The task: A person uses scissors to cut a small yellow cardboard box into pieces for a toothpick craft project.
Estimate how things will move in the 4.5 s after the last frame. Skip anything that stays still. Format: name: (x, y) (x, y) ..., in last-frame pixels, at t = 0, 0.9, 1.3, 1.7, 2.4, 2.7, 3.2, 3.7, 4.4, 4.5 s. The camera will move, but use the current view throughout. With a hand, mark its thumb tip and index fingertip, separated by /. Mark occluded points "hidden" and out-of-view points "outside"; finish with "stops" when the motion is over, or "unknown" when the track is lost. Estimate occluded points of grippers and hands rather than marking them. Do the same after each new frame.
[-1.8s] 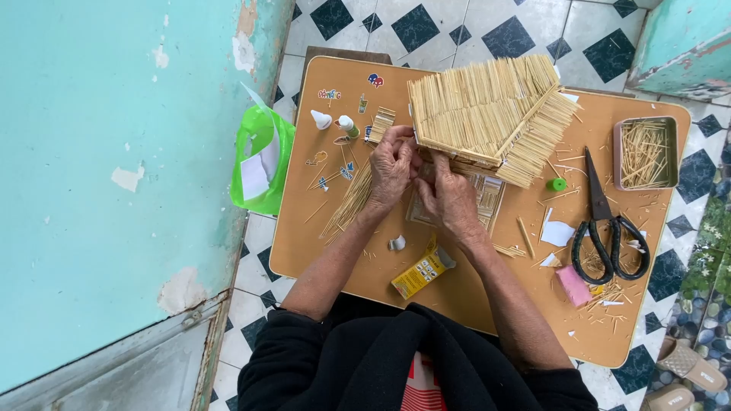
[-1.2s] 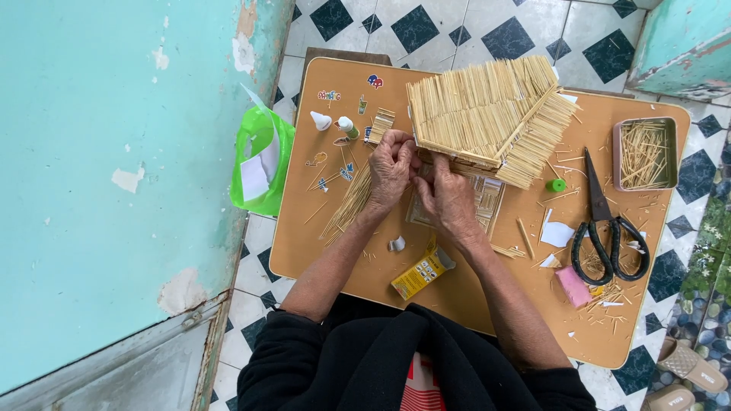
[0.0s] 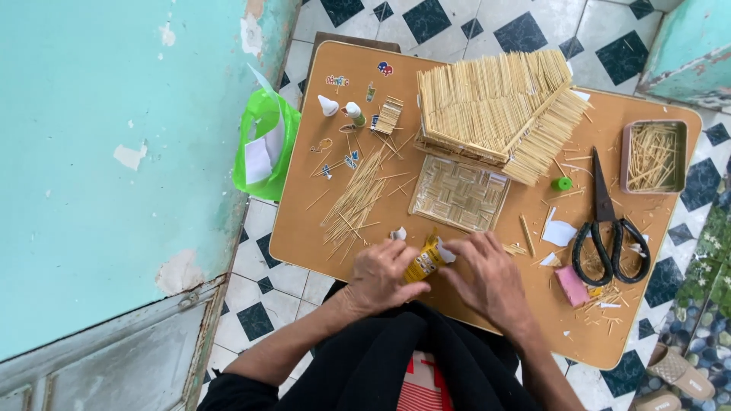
small yellow cardboard box: (424, 263) (442, 247) (449, 237) (464, 231) (504, 246) (512, 231) (519, 238) (520, 243) (541, 176) (531, 179)
left hand: (428, 281)/(418, 255) (434, 263)/(442, 228) (455, 242)/(452, 226) (471, 238)/(472, 203) (524, 200)/(531, 208) (536, 240)/(524, 218) (535, 210)/(534, 208) (535, 218)/(540, 218) (551, 209)/(565, 143) (538, 211)/(553, 150)
right hand: (445, 269)/(446, 250) (474, 228)/(463, 223) (477, 234)/(473, 225) (479, 242)/(484, 245) (526, 217)/(543, 183) (541, 227)/(568, 220) (535, 241)/(543, 222) (528, 244)/(539, 228) (621, 226)/(676, 183) (623, 238)/(650, 230)

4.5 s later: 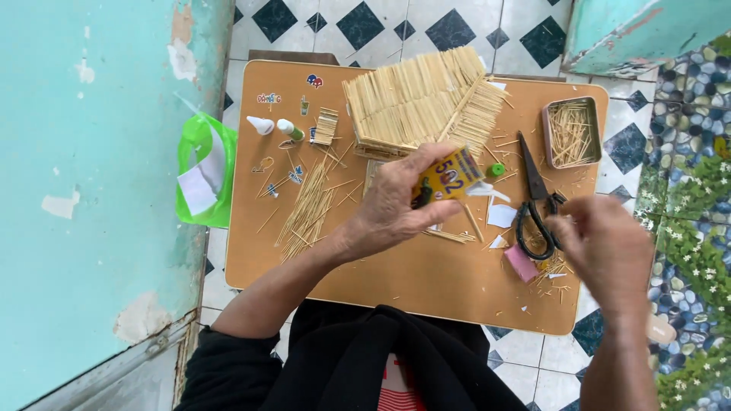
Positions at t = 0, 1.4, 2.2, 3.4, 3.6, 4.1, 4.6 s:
small yellow cardboard box: (449, 178) (450, 174) (462, 173) (484, 219) (485, 212) stops
black scissors: (538, 198) (602, 218) (531, 292) (529, 296) (526, 291) (524, 280) (515, 270)
left hand: (457, 207)/(458, 150) (440, 203)/(435, 142) (449, 200)/(447, 130) (477, 239)/(494, 171) (478, 239)/(487, 156) (493, 246)/(495, 171) (481, 195)/(495, 171)
right hand: (553, 217)/(574, 206) (583, 267)/(592, 234) (535, 361)/(512, 273) (515, 326)/(498, 270) (509, 318)/(497, 270) (546, 308)/(492, 264) (550, 295)/(488, 265)

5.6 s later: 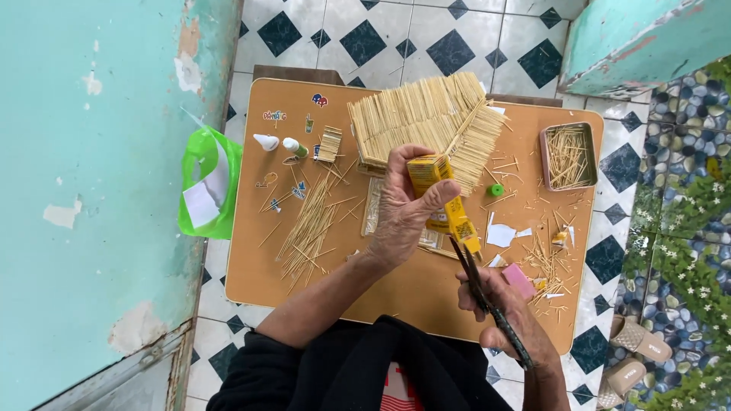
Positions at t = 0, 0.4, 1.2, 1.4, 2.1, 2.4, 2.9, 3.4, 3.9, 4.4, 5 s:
small yellow cardboard box: (437, 195) (437, 193) (441, 196) (441, 195) (398, 176) (401, 176) (418, 180) (427, 189) (439, 203) (439, 204) (464, 201)
black scissors: (484, 297) (484, 293) (478, 281) (477, 280) (457, 299) (447, 295) (440, 286) (439, 285) (448, 283) stops
left hand: (452, 192)/(433, 158) (448, 184)/(430, 157) (451, 190)/(434, 161) (449, 190)/(435, 162) (412, 182)/(378, 129) (418, 187)/(384, 132) (432, 188)/(405, 137) (436, 191)/(417, 144) (452, 212)/(429, 158) (456, 210)/(434, 160) (442, 252)/(441, 243)
right hand: (488, 346)/(456, 278) (479, 339)/(459, 272) (470, 320)/(452, 259) (471, 318)/(453, 259) (460, 321)/(452, 275) (461, 318)/(456, 275) (452, 296)/(439, 270) (449, 305)/(448, 277) (455, 248)/(471, 228) (462, 248)/(464, 236) (479, 237)/(491, 237)

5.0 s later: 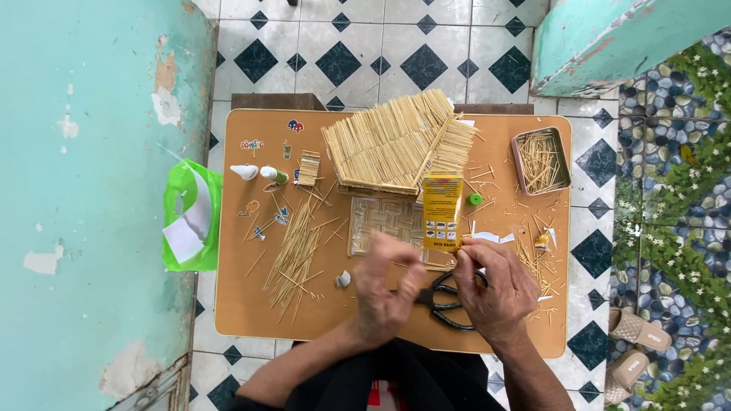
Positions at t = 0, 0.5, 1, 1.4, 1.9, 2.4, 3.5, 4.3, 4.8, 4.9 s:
small yellow cardboard box: (442, 212) (458, 210) (456, 208) (453, 207) (449, 205) (452, 212) (458, 220) (458, 221) (462, 226) (464, 233)
left hand: (422, 266)/(419, 257) (438, 247)/(436, 252) (444, 240)/(438, 249) (442, 237)/(440, 250) (436, 234)/(433, 244) (445, 245)/(445, 253) (446, 249)/(445, 257) (446, 249)/(442, 257) (455, 268)/(445, 280) (448, 279)/(427, 267)
right hand: (459, 247)/(470, 247) (448, 246)/(452, 252) (452, 251)/(458, 251) (451, 236)/(457, 244) (459, 235)/(463, 247) (459, 232)/(467, 238) (484, 215)/(484, 226) (489, 209)/(490, 216) (494, 214)/(491, 200) (494, 222)/(496, 204)

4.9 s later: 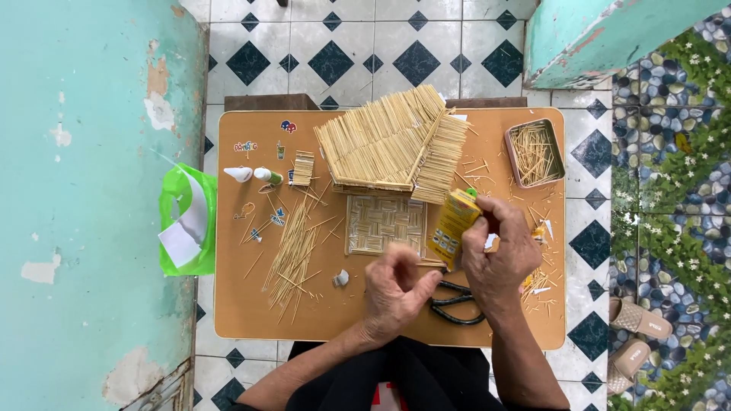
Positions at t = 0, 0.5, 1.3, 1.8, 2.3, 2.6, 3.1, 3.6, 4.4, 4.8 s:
small yellow cardboard box: (453, 229) (436, 224) (437, 226) (437, 228) (443, 233) (442, 233) (442, 227) (437, 228) (452, 242) (440, 227)
left hand: (439, 276)/(418, 265) (461, 246)/(434, 202) (448, 257)/(431, 204) (452, 255)/(431, 203) (447, 262)/(439, 205) (443, 259)/(436, 204) (455, 240)/(439, 198) (445, 237)/(437, 202) (431, 239)/(437, 216) (455, 240)/(438, 210)
right hand: (482, 217)/(483, 199) (459, 221)/(458, 213) (456, 214)/(454, 217) (449, 227)/(460, 210) (467, 219)/(465, 217) (461, 225)/(462, 216) (457, 226)/(458, 226) (452, 226)/(452, 226) (472, 221)/(469, 219) (439, 233)/(450, 227)

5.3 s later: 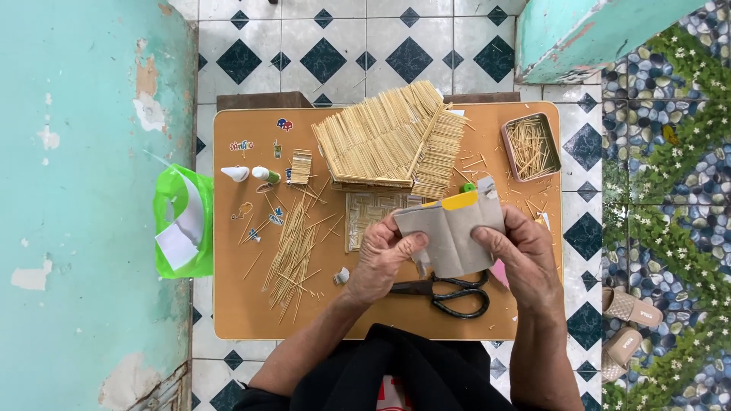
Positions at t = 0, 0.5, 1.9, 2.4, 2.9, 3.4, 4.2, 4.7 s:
small yellow cardboard box: (452, 233) (468, 230) (427, 243) (444, 240) (461, 245) (473, 250) (491, 232) (497, 233)
left hand: (425, 241)/(427, 227) (438, 224)/(411, 192) (424, 206)/(414, 222) (436, 241)/(427, 235) (430, 258)/(423, 259) (446, 274)/(425, 271) (419, 261)/(427, 257) (422, 250)/(422, 220)
right hand: (472, 230)/(474, 232) (470, 229)/(476, 218) (427, 231)/(430, 237) (445, 229)/(443, 239) (480, 224)/(474, 234) (486, 215)/(493, 229) (548, 191)/(554, 185) (554, 203)/(560, 202)

